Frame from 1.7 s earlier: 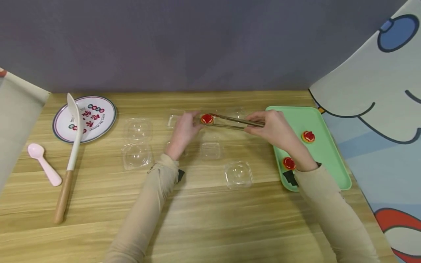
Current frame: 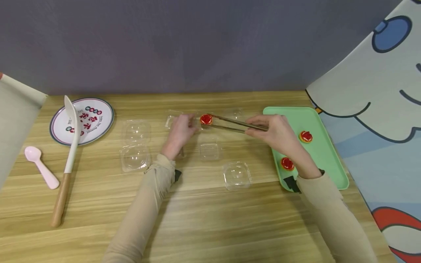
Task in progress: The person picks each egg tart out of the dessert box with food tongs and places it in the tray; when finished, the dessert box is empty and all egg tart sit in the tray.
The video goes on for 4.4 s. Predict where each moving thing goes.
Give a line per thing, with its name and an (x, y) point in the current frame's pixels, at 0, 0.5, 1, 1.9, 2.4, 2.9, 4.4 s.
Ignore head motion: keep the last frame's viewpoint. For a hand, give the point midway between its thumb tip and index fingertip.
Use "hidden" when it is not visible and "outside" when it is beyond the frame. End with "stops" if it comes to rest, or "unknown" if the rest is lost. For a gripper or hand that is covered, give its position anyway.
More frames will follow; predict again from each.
metal food tongs: (238, 125) (246, 128) (261, 133) (297, 155) (324, 170) (346, 186) (284, 170)
egg tart with red topping: (206, 119) (212, 120) (227, 122) (261, 134) (286, 143) (309, 156) (310, 161)
right hand: (248, 128) (257, 132) (273, 138) (313, 163) (341, 179) (365, 196) (301, 179)

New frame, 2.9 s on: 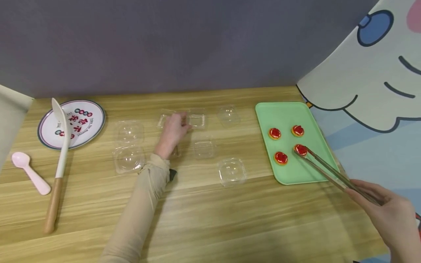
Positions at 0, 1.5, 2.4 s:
metal food tongs: (337, 177) (277, 164) (254, 166)
right hand: (354, 186) (294, 172) (267, 178)

